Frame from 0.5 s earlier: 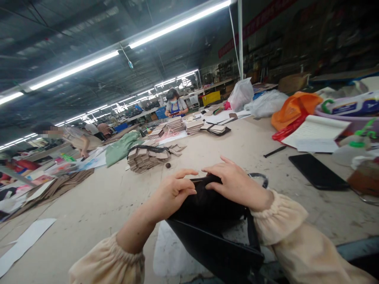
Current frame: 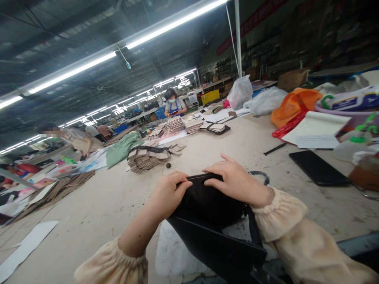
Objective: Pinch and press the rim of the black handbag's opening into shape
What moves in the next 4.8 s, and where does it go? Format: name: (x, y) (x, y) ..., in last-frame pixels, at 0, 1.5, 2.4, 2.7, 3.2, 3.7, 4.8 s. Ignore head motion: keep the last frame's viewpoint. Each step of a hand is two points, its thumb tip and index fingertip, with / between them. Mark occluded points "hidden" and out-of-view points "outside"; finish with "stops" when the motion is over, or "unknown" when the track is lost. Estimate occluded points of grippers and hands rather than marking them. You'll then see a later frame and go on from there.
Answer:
left hand: (190, 182)/(190, 189) (190, 181)/(187, 188) (189, 179)/(186, 186) (189, 179)/(185, 187) (186, 182)/(183, 190) (188, 193)/(183, 192) (182, 184)/(177, 193)
right hand: (206, 182)/(202, 173) (215, 176)/(203, 152) (202, 178)/(206, 176) (201, 178)/(209, 181) (196, 185)/(199, 183) (197, 181)/(201, 185) (195, 184)/(201, 185)

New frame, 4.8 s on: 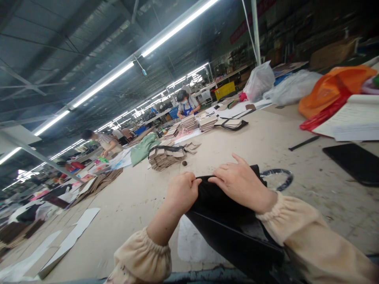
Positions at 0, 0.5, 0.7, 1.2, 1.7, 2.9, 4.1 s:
left hand: (199, 180)/(194, 188) (198, 183)/(193, 192) (198, 184)/(193, 192) (200, 179)/(196, 187) (212, 181)/(209, 184) (209, 181)/(210, 182) (204, 178)/(204, 182)
right hand: (211, 180)/(217, 181) (207, 182)/(213, 185) (206, 182)/(212, 188) (237, 177)/(240, 175) (234, 186)/(236, 184) (220, 179)/(227, 182) (217, 179)/(223, 182)

